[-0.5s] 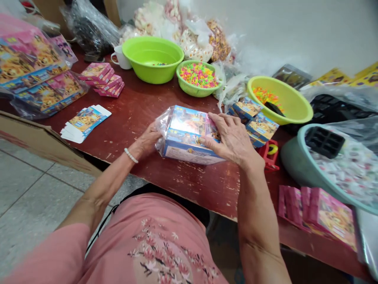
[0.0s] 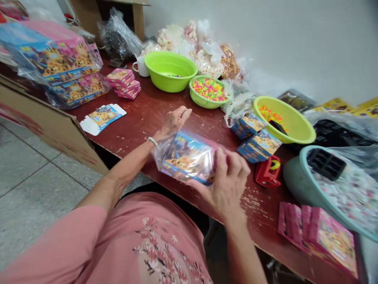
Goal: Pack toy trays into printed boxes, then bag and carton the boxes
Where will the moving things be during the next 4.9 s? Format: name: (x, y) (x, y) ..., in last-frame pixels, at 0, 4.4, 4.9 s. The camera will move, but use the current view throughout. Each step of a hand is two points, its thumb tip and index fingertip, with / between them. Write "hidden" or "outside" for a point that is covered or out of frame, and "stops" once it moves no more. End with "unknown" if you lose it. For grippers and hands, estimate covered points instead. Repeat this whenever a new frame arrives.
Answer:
bagged pack of blue and pink toy boxes: (188, 159) (166, 116) (166, 116)

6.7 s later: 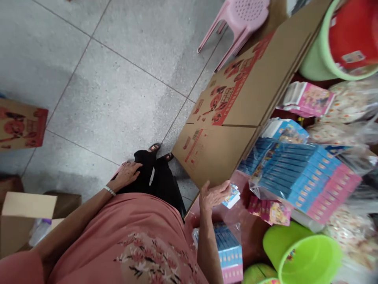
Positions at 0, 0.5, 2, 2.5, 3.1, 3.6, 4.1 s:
brown cardboard carton with red print: (236, 106) (232, 108) (221, 116) (235, 102) (234, 98) (238, 101) (234, 102)
left hand: (137, 171)/(142, 166) (130, 170)/(133, 167) (123, 168)/(124, 161) unknown
right hand: (209, 182)/(229, 181) (212, 183)/(225, 178) (212, 182)/(223, 181) (218, 182)/(237, 189) (216, 177)/(238, 187) (217, 176)/(234, 186) (218, 164)/(220, 172)

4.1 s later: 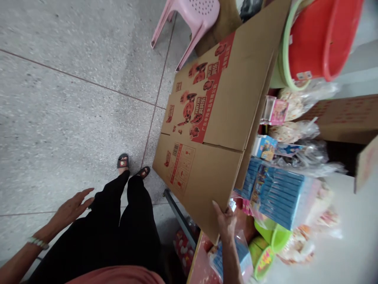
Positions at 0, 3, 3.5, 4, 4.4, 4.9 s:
brown cardboard carton with red print: (213, 122) outside outside outside outside outside
left hand: (89, 199)/(92, 192) (42, 57)/outside (70, 22)/(52, 24) unknown
right hand: (216, 199)/(217, 200) outside outside outside outside outside

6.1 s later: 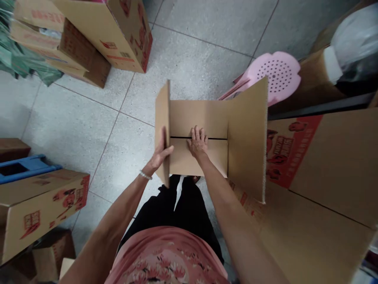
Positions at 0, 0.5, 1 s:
left hand: (172, 147)/(165, 129) (186, 151)/(187, 139) (185, 151)/(188, 139)
right hand: (189, 140)/(192, 130) (246, 155)/(277, 144) (186, 157)/(193, 146)

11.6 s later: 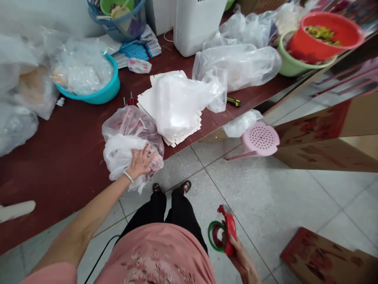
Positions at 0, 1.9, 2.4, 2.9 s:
red tape dispenser: (224, 232) hidden (256, 235) (275, 234)
crumpled white plastic bag: (127, 158) (190, 146) (190, 146) hidden
large translucent plastic bag: (182, 100) hidden (169, 98) hidden

